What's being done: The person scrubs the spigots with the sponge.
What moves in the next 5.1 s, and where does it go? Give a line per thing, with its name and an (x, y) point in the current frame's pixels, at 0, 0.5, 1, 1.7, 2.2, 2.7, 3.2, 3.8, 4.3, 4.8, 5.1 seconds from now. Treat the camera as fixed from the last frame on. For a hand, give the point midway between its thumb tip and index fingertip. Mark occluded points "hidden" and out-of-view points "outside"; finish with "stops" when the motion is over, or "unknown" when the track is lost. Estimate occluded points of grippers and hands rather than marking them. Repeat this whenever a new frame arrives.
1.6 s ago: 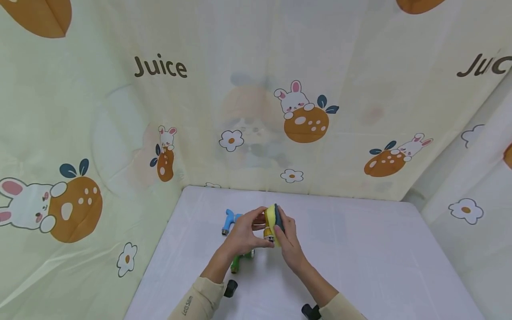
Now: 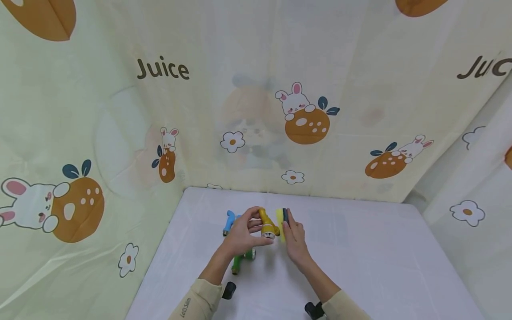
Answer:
yellow spigot: (268, 224) (259, 214) (261, 217) (261, 214) (265, 215) (267, 223) (267, 230) (269, 230) (270, 225) stops
yellow and dark green sponge: (282, 220) (272, 221) (279, 218) (287, 221) (281, 224) (283, 220) (272, 218) (273, 219) (275, 218) (278, 226) (277, 221)
left hand: (277, 221) (267, 213) (268, 215) (266, 213) (270, 210) (278, 224) (281, 231) (280, 230) (281, 225) (276, 223) (279, 225)
right hand: (293, 212) (283, 220) (282, 215) (297, 213) (294, 213) (295, 210) (283, 209) (282, 212) (286, 216) stops

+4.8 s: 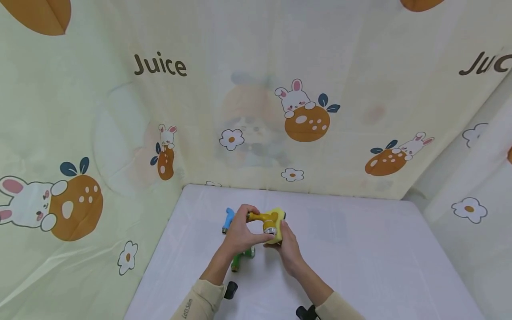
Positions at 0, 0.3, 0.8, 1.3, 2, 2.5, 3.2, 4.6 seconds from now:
yellow spigot: (268, 223) (267, 224) (266, 221) (257, 216) (259, 223) (257, 225) (261, 231) (267, 252)
yellow and dark green sponge: (278, 224) (276, 219) (275, 218) (274, 220) (275, 220) (276, 220) (273, 220) (289, 224)
left hand: (275, 221) (279, 223) (278, 221) (271, 217) (275, 220) (275, 221) (281, 227) (282, 247)
right hand: (285, 217) (286, 213) (286, 211) (284, 215) (284, 214) (286, 211) (284, 214) (301, 216)

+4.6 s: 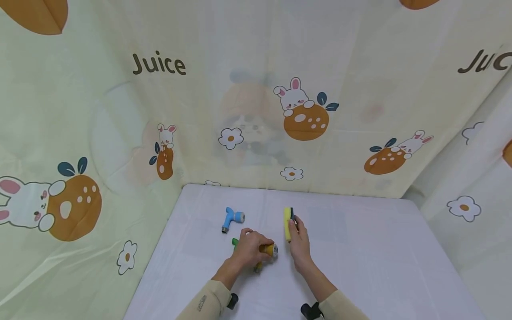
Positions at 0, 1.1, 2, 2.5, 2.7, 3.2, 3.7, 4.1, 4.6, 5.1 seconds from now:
blue spigot: (232, 218) (231, 214) (250, 209) (258, 213) (258, 212) (260, 215) (262, 219) (266, 224) (264, 218) (261, 215)
yellow and dark green sponge: (289, 223) (289, 223) (279, 223) (270, 221) (270, 221) (269, 218) (268, 216) (272, 212) (277, 216) (270, 215)
left hand: (281, 247) (254, 214) (257, 200) (270, 210) (269, 210) (272, 214) (274, 216) (279, 218) (275, 213) (273, 211)
right hand: (300, 215) (300, 216) (288, 215) (281, 216) (281, 214) (280, 214) (279, 213) (283, 210) (289, 209) (281, 212)

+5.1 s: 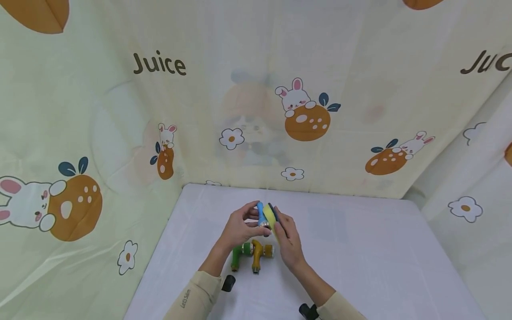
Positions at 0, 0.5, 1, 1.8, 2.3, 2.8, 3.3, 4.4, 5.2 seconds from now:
blue spigot: (262, 216) (264, 217) (263, 216) (272, 226) (259, 216) (264, 221) (265, 224) (269, 224) (259, 210)
left hand: (274, 212) (276, 213) (275, 212) (284, 221) (270, 214) (276, 216) (277, 219) (279, 221) (268, 208)
right hand: (282, 213) (286, 210) (285, 213) (292, 204) (283, 214) (282, 208) (281, 207) (286, 209) (283, 212)

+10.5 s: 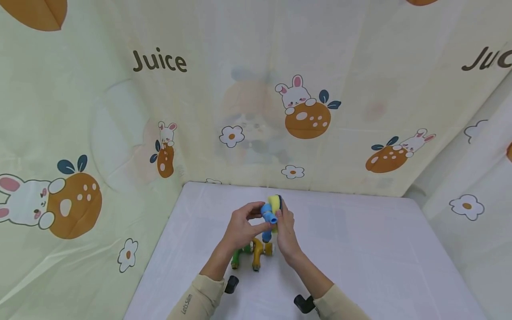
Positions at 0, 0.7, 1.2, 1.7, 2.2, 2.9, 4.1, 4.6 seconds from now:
blue spigot: (268, 217) (263, 216) (262, 223) (259, 222) (262, 222) (260, 213) (264, 217) (257, 209)
left hand: (277, 211) (273, 209) (273, 210) (269, 208) (273, 213) (267, 203) (274, 214) (267, 205)
right hand: (287, 202) (290, 202) (278, 205) (277, 206) (279, 204) (290, 201) (283, 202) (282, 207)

